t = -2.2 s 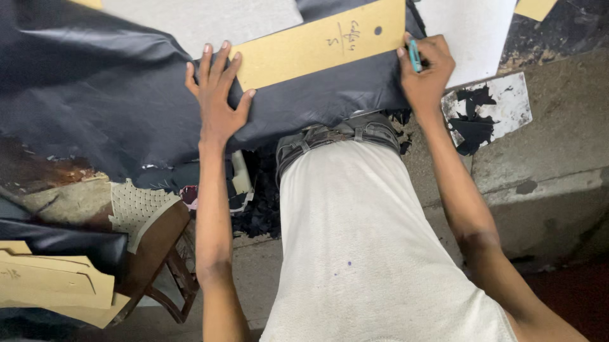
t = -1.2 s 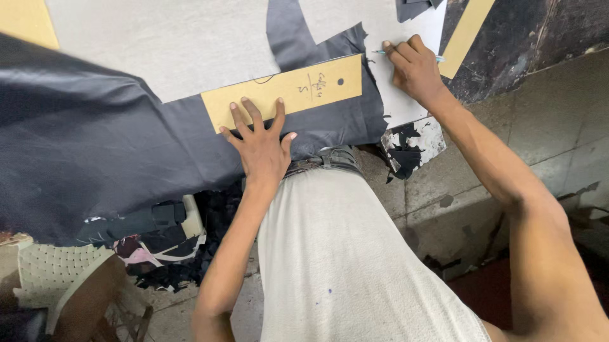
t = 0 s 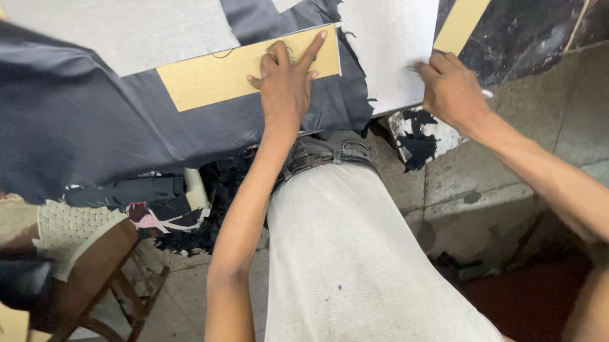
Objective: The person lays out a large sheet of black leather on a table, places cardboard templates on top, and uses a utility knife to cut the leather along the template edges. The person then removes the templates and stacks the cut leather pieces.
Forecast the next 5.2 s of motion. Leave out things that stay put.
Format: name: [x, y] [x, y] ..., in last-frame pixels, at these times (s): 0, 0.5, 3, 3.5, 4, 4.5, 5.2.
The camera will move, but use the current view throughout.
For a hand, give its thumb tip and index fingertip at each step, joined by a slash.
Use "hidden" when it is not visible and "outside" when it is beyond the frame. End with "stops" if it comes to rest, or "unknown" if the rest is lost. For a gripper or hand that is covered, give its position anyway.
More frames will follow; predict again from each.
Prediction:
teal utility knife: [486, 93] outside [353, 79] [370, 69] [368, 56] [286, 70] [290, 65]
long cardboard cuff template: [247, 70] [247, 70] [247, 70] [247, 70] [247, 70] [253, 112] [259, 108]
large black leather sheet: [86, 123] [86, 123] [86, 123] [121, 123] outside outside outside
left hand: [311, 73]/[323, 32] [308, 65]/[318, 24] [246, 40]/[239, 28] [88, 80]/[73, 62] [106, 151]/[94, 145] [88, 119]/[83, 125] [71, 132]/[70, 135]
right hand: [423, 80]/[411, 61] [335, 16]/outside [313, 98]/[287, 79] [382, 75]/[372, 64] [344, 70]/[360, 51] [269, 93]/[270, 59] [278, 77]/[284, 67]

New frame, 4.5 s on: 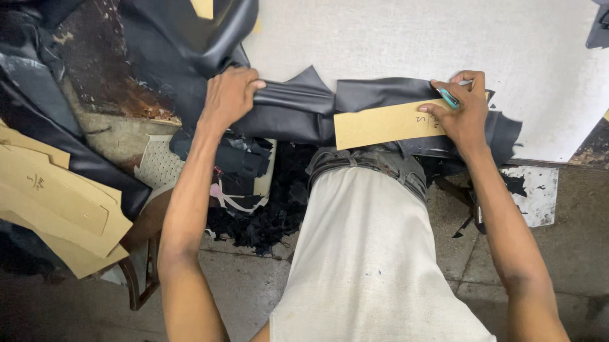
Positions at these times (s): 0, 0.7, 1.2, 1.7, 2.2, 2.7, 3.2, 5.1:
teal utility knife: [447, 97] [450, 94] [530, 46] [534, 47] outside [500, 54] [541, 64] [567, 121]
long cardboard cuff template: [404, 122] [405, 122] [420, 98] [420, 98] [358, 33] outside stops
large black leather sheet: [205, 57] [203, 56] [93, 11] outside stops
black rectangular leather strip: [400, 93] [396, 90] [469, 56] [471, 56] [555, 60] [443, 72] [482, 89] [481, 88]
right hand: [419, 111]/[436, 83] [432, 101]/[441, 94] [494, 59]/[510, 51] [496, 54]/[508, 48] [553, 60]/[554, 41] [478, 81]/[482, 56] [528, 89]/[542, 65] [544, 108]/[560, 103]

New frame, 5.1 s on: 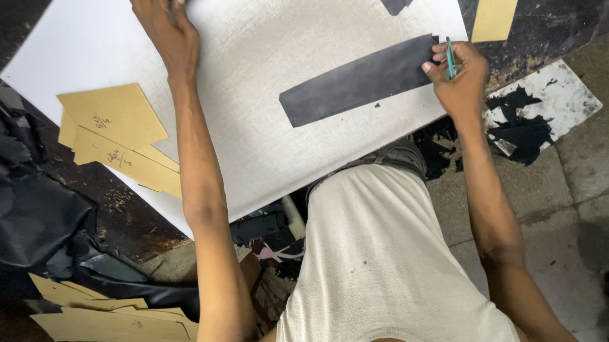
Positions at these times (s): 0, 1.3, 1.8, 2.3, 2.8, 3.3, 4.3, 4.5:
teal utility knife: [450, 59] [472, 45] [283, 128] [125, 105] [181, 128] [189, 125] [283, 146] [407, 113]
long cardboard cuff template: [128, 163] [128, 163] [126, 160] [128, 159] [132, 184] [165, 140] [250, 135] [371, 85]
wide cardboard template: [116, 114] [116, 114] [116, 114] [114, 108] [142, 117] [163, 122] [14, 35] [14, 35]
tapered cardboard template: [152, 155] [152, 155] [152, 155] [152, 155] [119, 149] [140, 139] hidden hidden
left hand: outside [190, 139]/[178, 143] [186, 151]/[152, 178] [185, 150]/[155, 173] [175, 181]/[172, 174] [210, 163]/[226, 163] [276, 168]/[276, 154] [319, 166]/[326, 159]
right hand: [421, 62]/[432, 49] [465, 30]/[461, 39] [272, 122]/[276, 125] [149, 122]/[106, 68] [173, 124]/[183, 120] [199, 115]/[198, 125] [276, 140]/[273, 128] [394, 98]/[395, 92]

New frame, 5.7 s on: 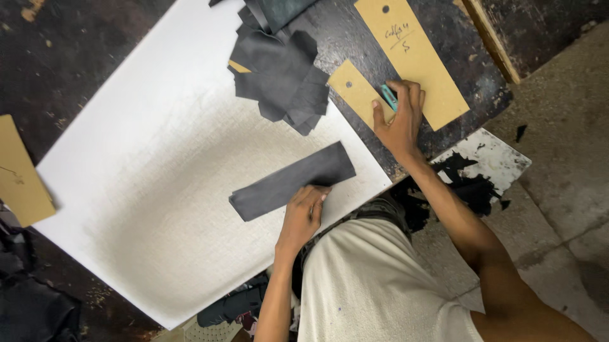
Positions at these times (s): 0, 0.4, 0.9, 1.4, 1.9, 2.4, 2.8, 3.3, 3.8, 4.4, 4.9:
stack of gray-black leather panels: [281, 11] [281, 11] outside outside [162, 121] [91, 270] [83, 293] [83, 293] [83, 293] [83, 293] [93, 280]
narrow black leather scrap: hidden hidden hidden hidden hidden hidden [172, 227] [172, 243] [293, 72] [285, 112] [285, 112]
left hand: [323, 195]/[328, 189] [342, 4]/outside unknown
right hand: [373, 104]/[388, 80] outside outside outside [166, 69]/[150, 57] [142, 253]/[116, 242] [195, 247]/[184, 246] [184, 247]/[179, 247] [269, 52]/[289, 36] [135, 286]/[96, 268] [124, 247]/[111, 248]

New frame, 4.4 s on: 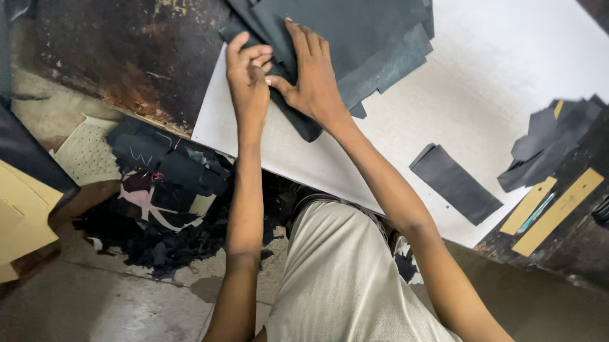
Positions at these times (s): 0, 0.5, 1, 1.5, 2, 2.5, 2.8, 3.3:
stack of gray-black leather panels: [343, 48] [337, 50] [314, 24] [321, 12] [355, 17] [341, 58] stops
sleeve-shaped gray leather panels: hidden [293, 94] [352, 55] [432, 36] outside [222, 169] [443, 160] [381, 132]
left hand: [258, 64]/[250, 35] [283, 101]/[272, 94] [365, 61]/[360, 56] [398, 19]/[406, 8] outside [197, 269]/[173, 227] [454, 180]/[452, 163] [320, 140]/[305, 129]
right hand: [271, 79]/[297, 19] [322, 42]/[318, 23] [389, 41]/[376, 28] [469, 85]/[481, 81] [364, 61]/[373, 32] [340, 110]/[350, 85] [444, 175]/[450, 166] [438, 182]/[457, 175]

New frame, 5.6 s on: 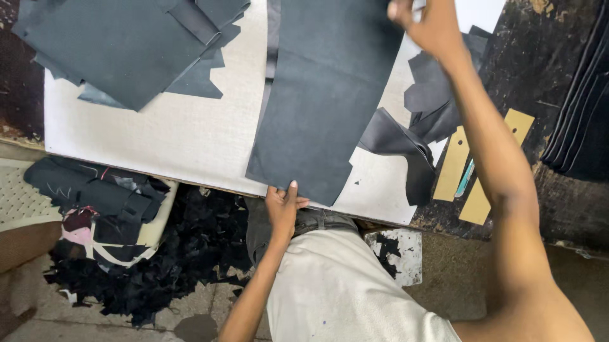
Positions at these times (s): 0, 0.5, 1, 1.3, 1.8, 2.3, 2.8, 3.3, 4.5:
black rectangular leather strip: [404, 147] [399, 145] [423, 207] [425, 202] [428, 207] [357, 211] [295, 203] [304, 169] [285, 160]
stack of gray-black leather panels: [133, 43] [133, 43] [133, 43] [133, 43] [133, 43] [133, 43] [133, 43] [133, 43] [121, 15]
sleeve-shaped gray leather panels: [322, 90] [322, 104] [321, 97] stops
left hand: [296, 184]/[291, 184] [317, 201]/[310, 207] [341, 99]/[333, 63] [339, 103]/[332, 66] [340, 104]/[331, 69] [340, 209]/[343, 170] [260, 188]/[228, 165] [233, 169]/[214, 146] [132, 74]/[94, 69]
right hand: [387, 25]/outside [392, 156]/[419, 129] [429, 200]/[428, 190] [427, 214]/[440, 194] [426, 216]/[447, 197] [369, 236]/[366, 196] [341, 225]/[335, 211] [358, 174]/[363, 162] [169, 29]/[149, 6]

